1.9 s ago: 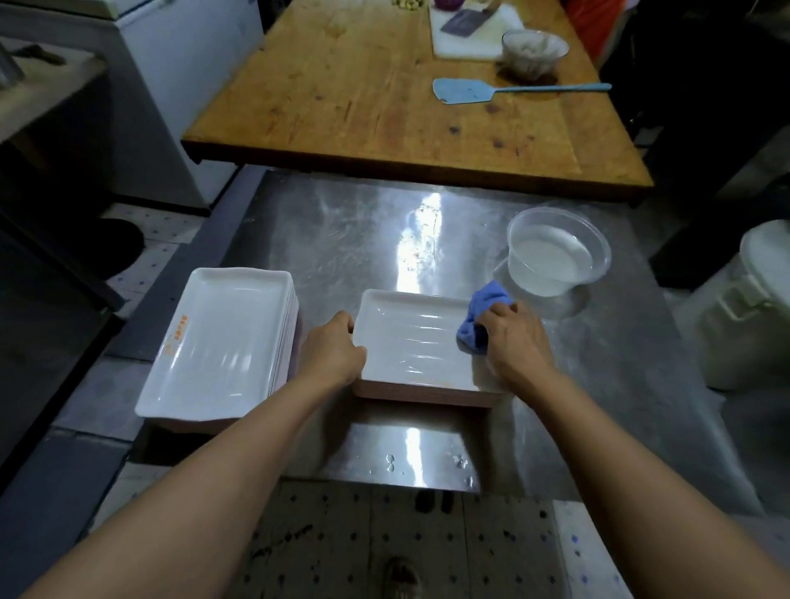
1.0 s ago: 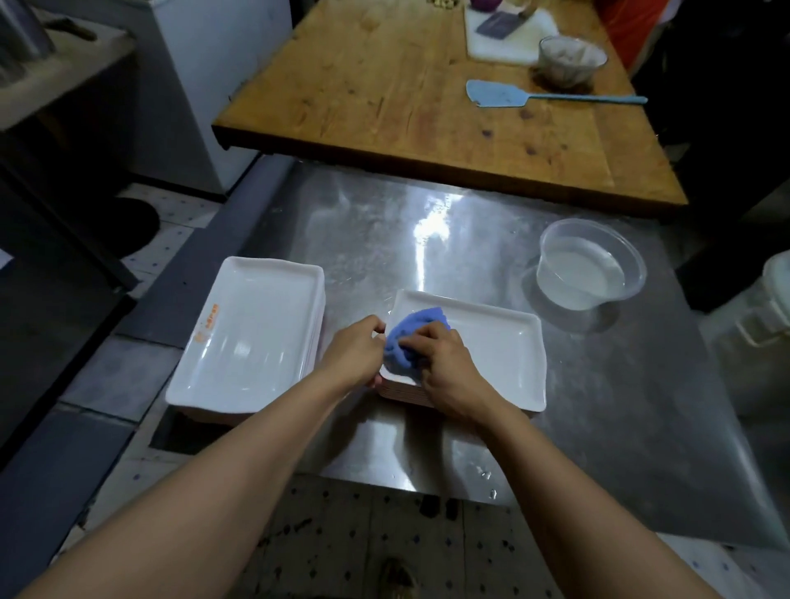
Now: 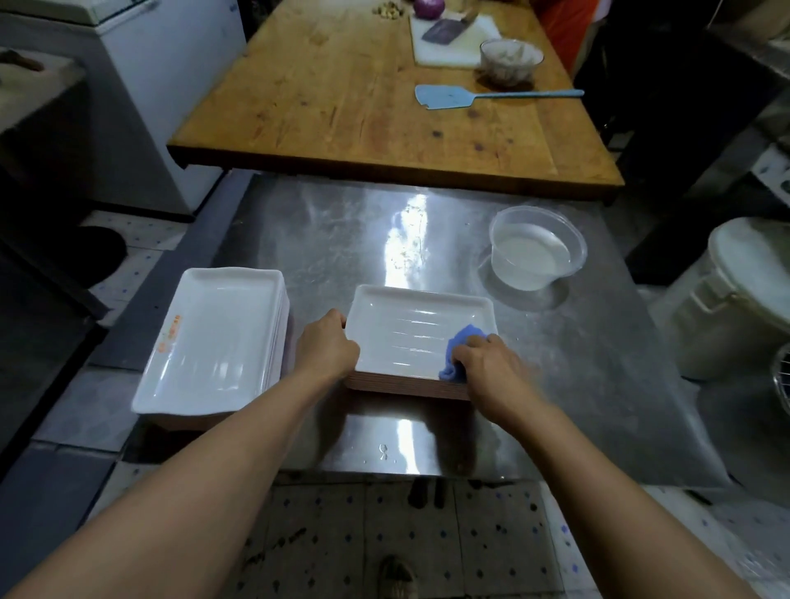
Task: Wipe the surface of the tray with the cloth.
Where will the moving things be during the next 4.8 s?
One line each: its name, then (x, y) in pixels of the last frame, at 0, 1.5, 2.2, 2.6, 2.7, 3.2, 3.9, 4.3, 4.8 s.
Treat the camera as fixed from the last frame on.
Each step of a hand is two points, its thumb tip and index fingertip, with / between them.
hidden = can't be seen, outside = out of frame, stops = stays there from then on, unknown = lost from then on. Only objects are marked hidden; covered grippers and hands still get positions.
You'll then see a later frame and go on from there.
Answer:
blue cloth: (460, 351) (517, 319) (329, 217) (467, 220) (462, 230) (513, 339) (568, 307) (497, 283) (540, 293)
red and white rectangular tray: (421, 335) (429, 307) (314, 367) (354, 317) (373, 282) (442, 251) (432, 330) (416, 339) (401, 294)
left hand: (342, 342)/(345, 326) (388, 304)/(381, 305) (239, 310)/(249, 327) (260, 272)/(277, 291) (270, 251)/(281, 266) (359, 249)/(372, 246) (393, 278)/(402, 208) (358, 301)/(359, 247) (330, 271)/(323, 246)
right hand: (459, 366)/(460, 362) (540, 329)/(524, 291) (368, 279)/(361, 203) (473, 227)/(475, 193) (464, 230)/(482, 204) (502, 312)/(566, 259) (541, 315)/(536, 229) (505, 296)/(489, 227) (545, 343)/(526, 272)

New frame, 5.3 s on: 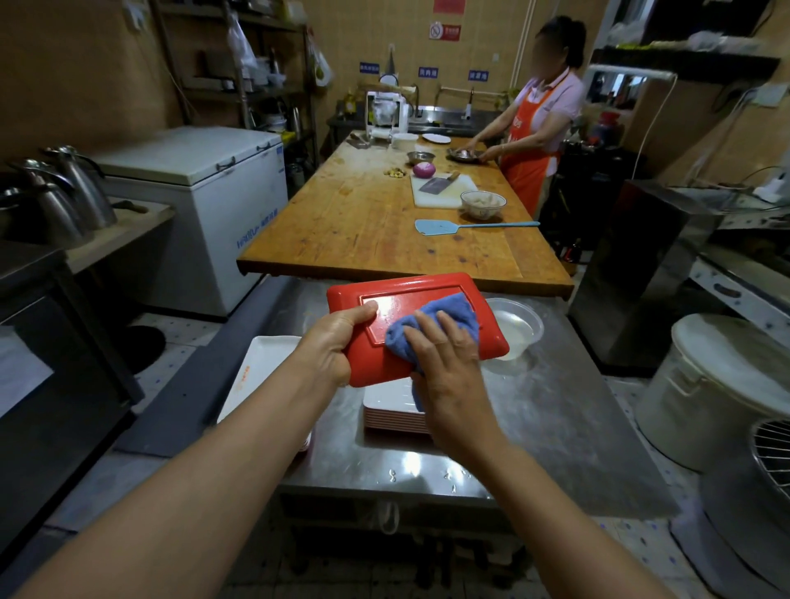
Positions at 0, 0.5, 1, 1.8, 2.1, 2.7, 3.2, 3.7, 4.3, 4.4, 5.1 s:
blue cloth: (431, 324) (407, 331) (365, 342) (354, 370) (355, 381) (376, 386) (394, 354) (380, 359) (448, 385) (453, 397) (384, 391)
red and white rectangular tray: (416, 327) (357, 338) (275, 348) (264, 403) (265, 401) (272, 380) stops
red and white rectangular tray: (397, 395) (397, 395) (397, 395) (397, 395) (397, 395) (397, 395) (397, 395) (422, 379) stops
left hand: (384, 307)/(392, 320) (329, 326)/(324, 326) (256, 341)/(246, 332) (243, 456)/(252, 447) (258, 487)/(257, 452) (300, 423)/(275, 408) (357, 376)/(347, 361) (367, 389)/(364, 378) (364, 390)/(363, 382) stops
right hand: (418, 368)/(410, 328) (412, 337)/(407, 315) (372, 335)/(362, 331) (358, 365)/(350, 352) (360, 376)/(354, 364) (384, 381)/(378, 369) (402, 357)/(388, 345) (390, 367)/(387, 365) (457, 383)/(456, 383) (459, 394)/(459, 396) (385, 390)/(379, 379)

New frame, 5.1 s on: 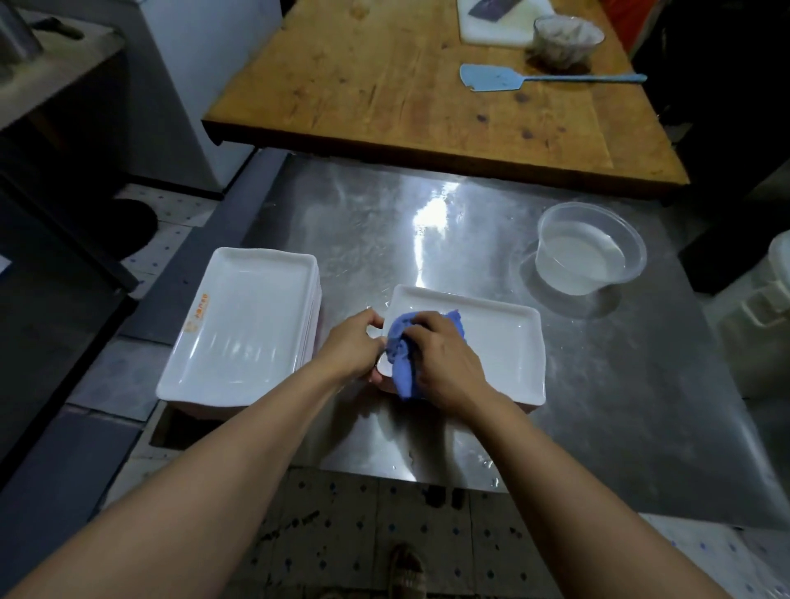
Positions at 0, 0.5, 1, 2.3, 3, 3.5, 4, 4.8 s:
blue cloth: (407, 347) (411, 354) (522, 377) (599, 346) (568, 229) (364, 167) (610, 133) (680, 282)
red and white rectangular tray: (464, 345) (463, 343) (462, 345) (512, 337) (436, 372) (369, 458) (499, 358) (596, 213)
left hand: (382, 339)/(386, 329) (378, 338)/(382, 329) (376, 338)/(378, 328) (495, 327)/(488, 324) (372, 282)/(374, 306) (301, 286)/(304, 323) (364, 241)/(391, 262) (466, 174)/(456, 165)
right hand: (409, 347)/(400, 327) (396, 379)/(392, 358) (529, 405)/(514, 381) (627, 361)/(614, 364) (574, 286)/(566, 215) (398, 250)/(378, 98) (626, 177)/(663, 47) (636, 288)/(734, 211)

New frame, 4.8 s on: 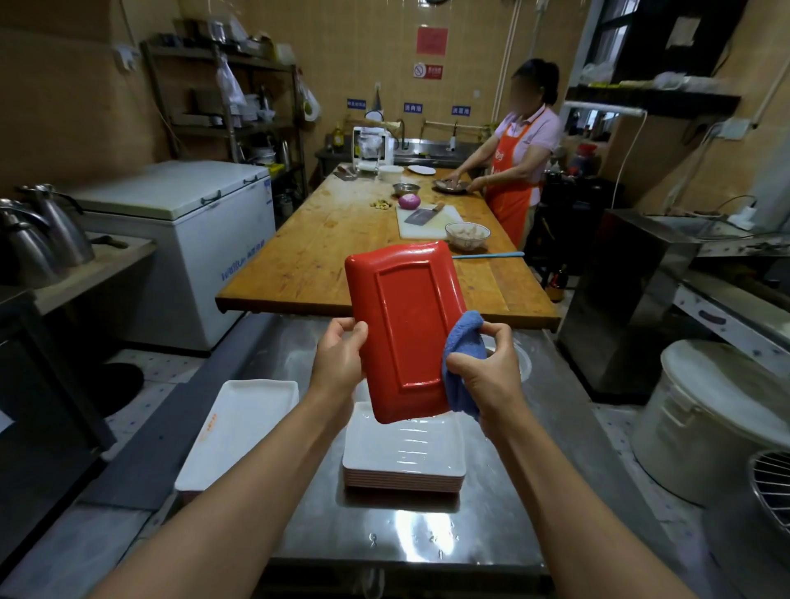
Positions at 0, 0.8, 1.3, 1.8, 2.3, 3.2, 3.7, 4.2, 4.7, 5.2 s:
blue cloth: (462, 358) (440, 324) (457, 329) (451, 350) (388, 347) (352, 391) (342, 418) (346, 423) (352, 426) (369, 411)
red and white rectangular tray: (409, 331) (390, 354) (392, 353) (384, 347) (374, 352) (260, 382) (226, 440) (246, 447) (256, 436) (237, 427)
left hand: (367, 321)/(364, 318) (382, 333)/(381, 301) (369, 343)/(363, 308) (358, 336)/(357, 331) (333, 333)/(346, 336) (219, 379)/(210, 373) (208, 472)/(225, 462) (203, 516)/(213, 501) (248, 508)/(234, 468) (315, 433)/(305, 413)
right hand: (447, 363)/(470, 327) (430, 337)/(415, 295) (469, 343)/(448, 300) (457, 387)/(445, 333) (353, 380)/(340, 332) (356, 370)/(343, 376) (345, 392)/(335, 395) (352, 397)/(341, 404) (355, 400)/(348, 406) (378, 386)/(353, 412)

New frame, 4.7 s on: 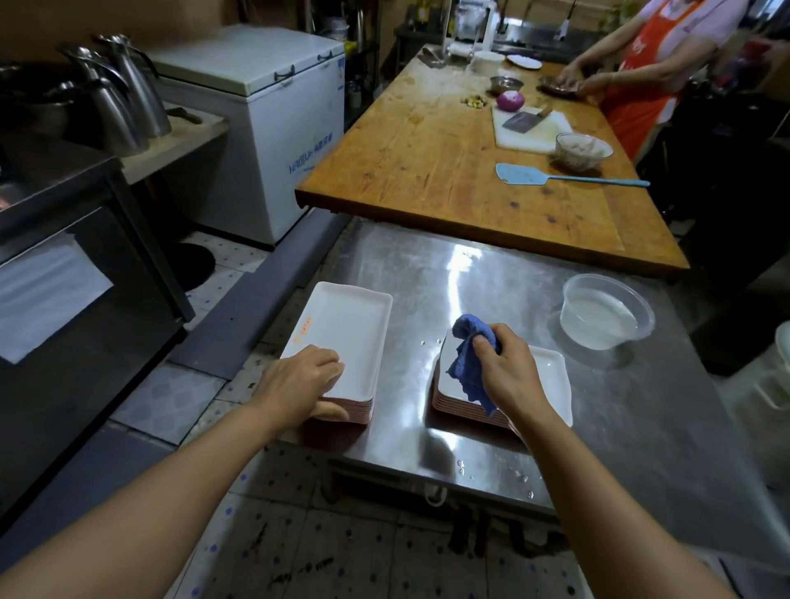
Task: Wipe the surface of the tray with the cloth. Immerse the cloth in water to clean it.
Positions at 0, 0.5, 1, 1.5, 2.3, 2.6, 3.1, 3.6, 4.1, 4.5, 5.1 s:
blue cloth: (472, 359) (508, 350) (601, 332) (679, 322) (652, 279) (659, 271) (626, 290) (636, 271) (645, 265) (633, 269) (617, 286)
red and white rectangular tray: (339, 341) (319, 330) stops
left hand: (349, 416)/(333, 374) (430, 359)/(414, 334) (577, 318)/(601, 356) (679, 313)/(678, 319) (657, 275)/(655, 280) (648, 275)/(646, 270) (612, 290)/(610, 289) (638, 276)/(630, 282) (654, 272)/(648, 277) (632, 274)/(611, 267) (623, 291)/(608, 283)
right hand: (479, 331)/(469, 336) (518, 323)/(490, 348) (619, 305)/(614, 300) (687, 304)/(697, 301) (672, 267)/(661, 275) (664, 258)/(653, 271) (630, 280)/(631, 290) (648, 265)/(632, 268) (646, 257)/(648, 271) (632, 256)/(643, 269) (622, 277)/(623, 285)

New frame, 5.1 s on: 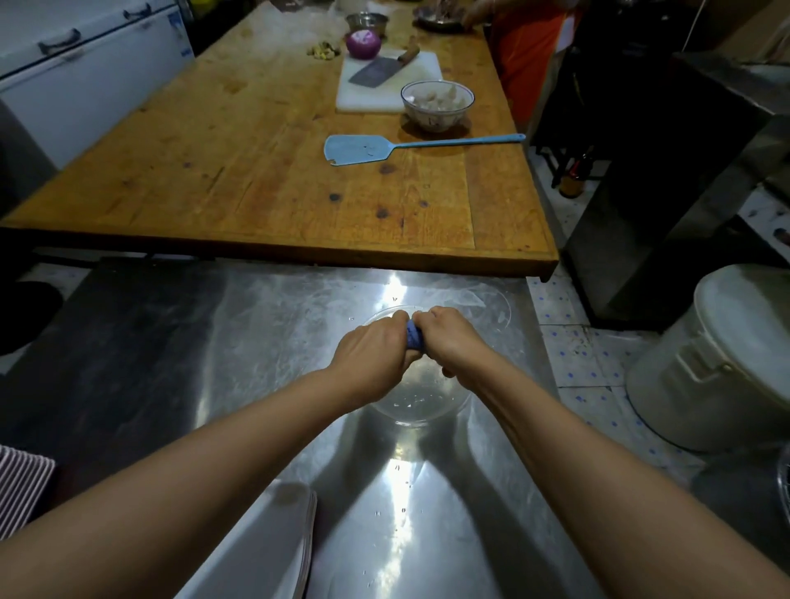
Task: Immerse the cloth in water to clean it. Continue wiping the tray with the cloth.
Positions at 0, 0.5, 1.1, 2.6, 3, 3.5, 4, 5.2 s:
blue cloth: (413, 335) (414, 322) (415, 330) (409, 332) (385, 392) (277, 539) (207, 587) (130, 525)
left hand: (421, 342)/(402, 329) (418, 355)/(410, 358) (424, 345)/(408, 356) (408, 360)/(396, 327) (389, 389)/(400, 367) (255, 460)/(258, 482) outside outside/(88, 568)
right hand: (421, 318)/(421, 332) (415, 315)/(400, 287) (415, 291)/(419, 325) (421, 326)/(416, 319) (407, 346)/(408, 356) (344, 501)/(317, 510) outside (91, 584)/(111, 521)

